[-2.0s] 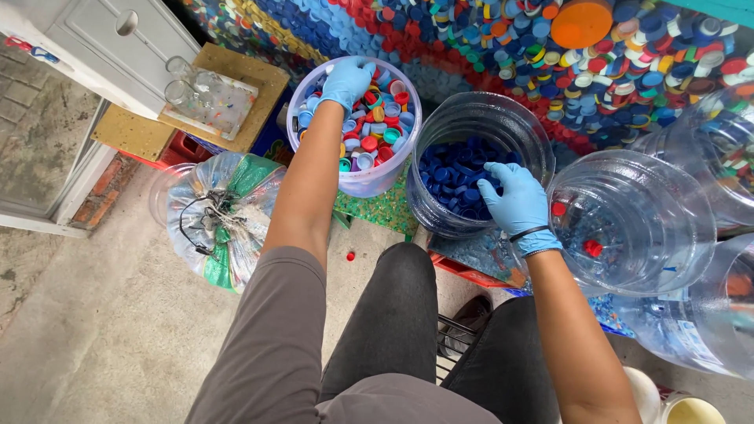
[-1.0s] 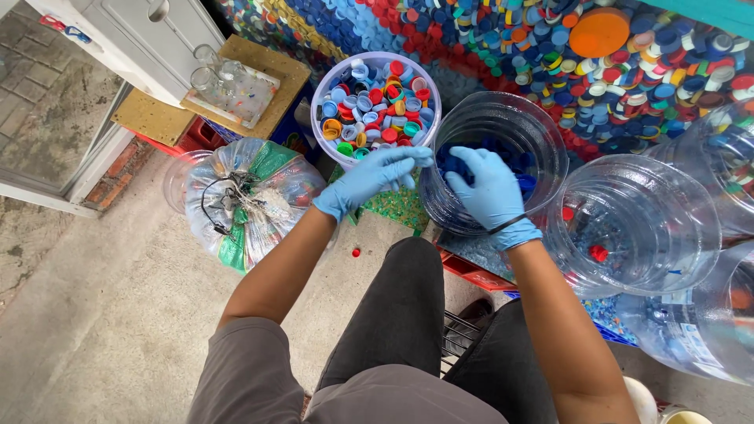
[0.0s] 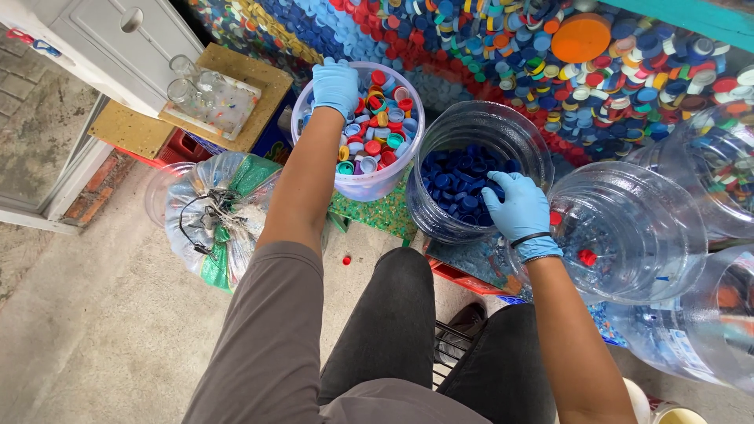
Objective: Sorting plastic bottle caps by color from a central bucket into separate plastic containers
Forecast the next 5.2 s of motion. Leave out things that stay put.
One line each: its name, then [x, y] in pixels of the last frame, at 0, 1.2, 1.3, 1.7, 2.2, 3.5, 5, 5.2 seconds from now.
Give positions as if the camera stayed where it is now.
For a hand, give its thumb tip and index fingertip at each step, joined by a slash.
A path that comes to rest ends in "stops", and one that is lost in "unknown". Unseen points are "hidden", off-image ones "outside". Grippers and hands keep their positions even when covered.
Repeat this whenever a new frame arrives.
dark blue bottle cap: hidden hidden hidden hidden [347, 68] hidden [414, 160] [433, 178]
left hand: [349, 91]/[347, 77] [357, 102]/[351, 93] [359, 104]/[352, 93] [351, 94]/[353, 101] [353, 77]/[360, 74] [337, 90]/[322, 89] [424, 170]/[426, 163] [440, 186]/[441, 177]
right hand: [485, 189]/[490, 173] [488, 190]/[492, 174] [485, 188]/[493, 171] [485, 189]/[493, 172] [480, 190]/[493, 166] [511, 185]/[503, 168] [415, 191]/[422, 153] [431, 188]/[430, 165]

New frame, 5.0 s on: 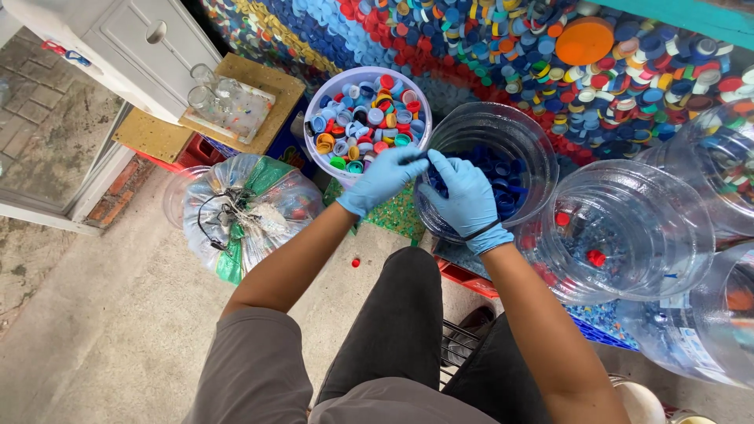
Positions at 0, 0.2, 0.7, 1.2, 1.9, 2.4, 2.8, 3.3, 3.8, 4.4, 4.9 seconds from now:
dark blue bottle cap: [422, 157] [440, 174] hidden hidden hidden hidden hidden hidden hidden hidden hidden
dark blue bottle cap: hidden hidden hidden [372, 92] [458, 165] hidden hidden hidden hidden hidden hidden
left hand: [431, 167]/[434, 159] [446, 181]/[448, 173] [360, 87]/[362, 71] [369, 99]/[368, 92] [460, 171]/[463, 167] [379, 104]/[389, 100] [383, 94]/[386, 95] [389, 107]/[388, 107] [376, 115]/[376, 112] [387, 120]/[378, 115] [385, 115]/[390, 101]
right hand: [423, 187]/[430, 149] [439, 184]/[437, 161] [512, 186]/[512, 160] [500, 193]/[498, 173] [452, 179]/[457, 149] [496, 191]/[497, 166] [491, 195]/[491, 174] stops

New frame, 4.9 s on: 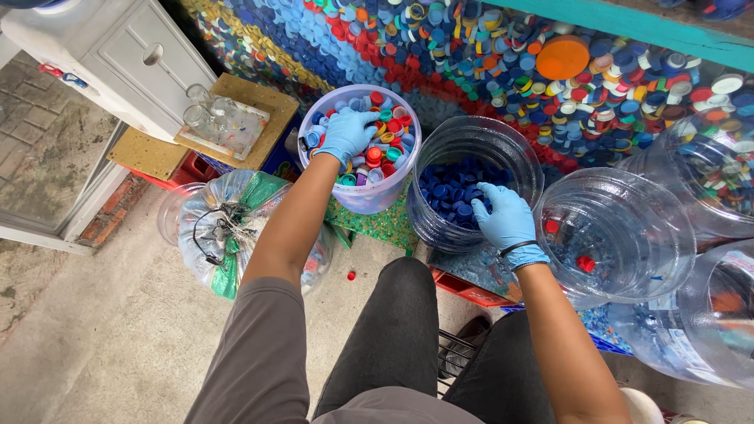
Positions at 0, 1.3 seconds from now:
left hand: [374, 128]/[379, 115] [374, 149]/[368, 141]

